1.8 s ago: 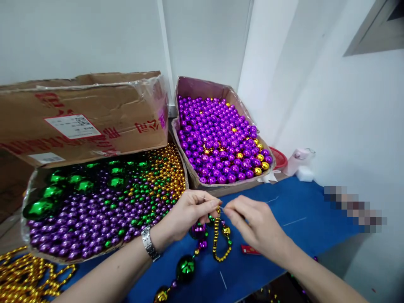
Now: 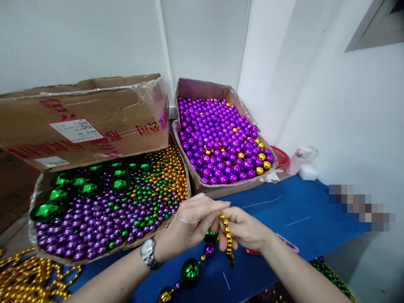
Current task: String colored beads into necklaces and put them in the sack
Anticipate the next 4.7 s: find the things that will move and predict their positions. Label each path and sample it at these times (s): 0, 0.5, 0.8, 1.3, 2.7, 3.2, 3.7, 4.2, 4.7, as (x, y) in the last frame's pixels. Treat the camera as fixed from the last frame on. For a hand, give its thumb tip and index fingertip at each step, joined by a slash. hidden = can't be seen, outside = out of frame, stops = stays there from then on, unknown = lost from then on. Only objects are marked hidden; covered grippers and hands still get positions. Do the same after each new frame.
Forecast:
green, purple and gold bead necklace: (207, 251) (204, 245) (204, 246) (205, 247) (205, 257) (187, 239) (201, 250) (203, 256) (201, 257)
left hand: (218, 214)/(231, 206) (199, 209)/(199, 216) (191, 202)/(195, 209) (198, 194)/(197, 204) (212, 181)/(209, 193) (214, 98)/(216, 127) (213, 177)/(205, 191) (223, 207)/(226, 217) (225, 217)/(224, 227)
right hand: (218, 223)/(212, 232) (227, 211)/(224, 220) (222, 218)/(219, 228) (253, 195)/(254, 207) (227, 207)/(225, 209) (232, 147)/(250, 157) (223, 186)/(239, 190) (232, 201)/(241, 214) (231, 213)/(239, 227)

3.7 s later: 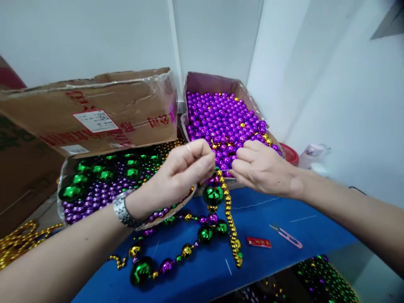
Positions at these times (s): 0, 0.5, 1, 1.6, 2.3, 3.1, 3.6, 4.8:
green, purple and gold bead necklace: (207, 227) (208, 235) (206, 237) (204, 227) (210, 230) (200, 243) (196, 244) (196, 242)
left hand: (220, 162)/(212, 175) (228, 194)/(230, 203) (230, 204)/(228, 213) (223, 182)/(220, 193) (218, 190)/(211, 199) (212, 213)/(211, 223) (196, 210)/(195, 221) (194, 217)/(198, 226)
right hand: (229, 175)/(244, 179) (236, 189)/(245, 201) (236, 200)/(242, 214) (229, 201)/(230, 184) (226, 209)/(227, 187) (216, 208)/(213, 209) (219, 200)/(219, 205) (205, 212)/(202, 216)

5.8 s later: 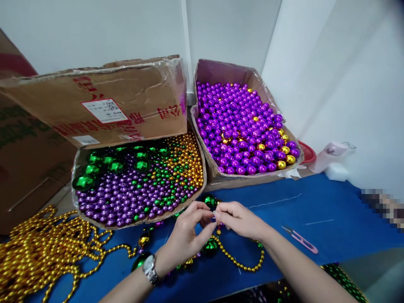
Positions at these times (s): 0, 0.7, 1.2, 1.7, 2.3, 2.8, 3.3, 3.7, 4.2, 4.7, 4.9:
left hand: (214, 224)/(217, 222) (191, 205)/(189, 214) (194, 218)/(191, 231) (207, 216)/(211, 217) (202, 212)/(204, 219) (204, 213)/(205, 221) (200, 211)/(202, 219) (189, 212)/(189, 224) (198, 222)/(193, 235) (209, 216)/(211, 223) (215, 210)/(220, 215)
right hand: (215, 214)/(218, 226) (240, 194)/(238, 203) (231, 209)/(230, 220) (214, 214)/(212, 217) (207, 219)/(202, 220) (200, 225)/(198, 221) (208, 224)/(211, 228) (236, 204)/(233, 212) (231, 203)/(235, 209) (215, 227)/(214, 225) (220, 218)/(221, 229)

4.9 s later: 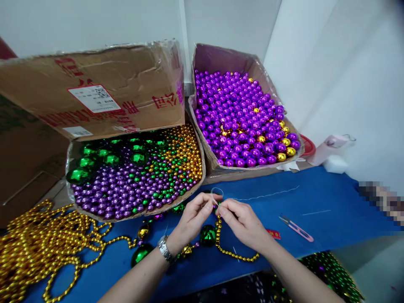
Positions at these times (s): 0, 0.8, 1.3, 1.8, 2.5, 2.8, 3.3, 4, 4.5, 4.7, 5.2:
green, purple and gold bead necklace: (207, 236) (220, 228) (214, 230) (212, 234) (214, 234) (217, 231) (217, 230) (211, 234) stops
pink thread snips: (297, 229) (280, 217) (273, 213) (232, 215) (239, 210) (273, 209) (277, 212) stops
red lighter: (273, 235) (273, 235) (273, 235) (273, 235) (273, 235) (273, 235) (267, 216) (237, 203) (235, 204) (235, 205) (244, 220)
left hand: (213, 203)/(219, 207) (225, 215)/(232, 205) (223, 215)/(229, 201) (223, 218)/(232, 203) (225, 219)/(233, 203) (222, 213)/(226, 192) (219, 208)/(220, 185) (226, 220)/(231, 193) (227, 218)/(229, 191) (227, 219)/(229, 192) (232, 216)/(228, 203)
right hand: (219, 210)/(220, 221) (279, 212)/(280, 208) (277, 210)/(268, 209) (235, 218)/(226, 215) (246, 211)/(238, 209) (272, 215)/(268, 207) (267, 219)/(263, 217) (232, 204)/(234, 208) (230, 207)/(233, 208) (229, 208)/(232, 208) (237, 220)/(237, 214)

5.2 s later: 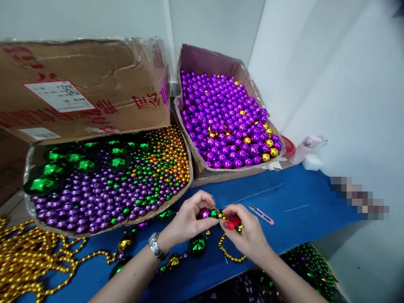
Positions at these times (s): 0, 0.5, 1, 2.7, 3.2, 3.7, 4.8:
red lighter: (232, 223) (231, 228) (254, 216) (255, 227) stops
left hand: (219, 221)/(215, 208) (220, 227)/(217, 218) (225, 201)/(225, 183) unknown
right hand: (224, 224)/(224, 217) (225, 227)/(222, 223) (249, 219)/(247, 215) unknown

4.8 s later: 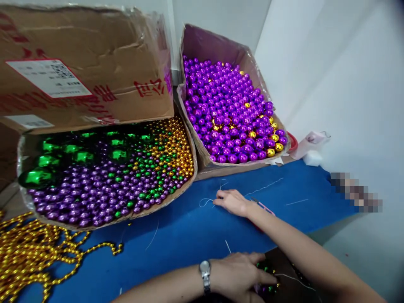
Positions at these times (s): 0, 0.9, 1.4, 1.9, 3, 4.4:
gold bead strand: (100, 247) (100, 247) (107, 241) (95, 251) (92, 253) (94, 257)
white thread: (207, 202) (209, 207) (192, 211) (184, 210) (172, 219) (170, 217)
left hand: outside/(282, 287) (158, 228)/(162, 226) (193, 207)/(196, 217) (182, 216)/(187, 225) (173, 219)/(176, 221) (172, 223)/(174, 228)
right hand: (220, 204)/(217, 205) (214, 206)/(212, 206) (197, 218)/(194, 220) (188, 207)/(186, 210) (178, 227)/(174, 228) (179, 225)/(174, 221)

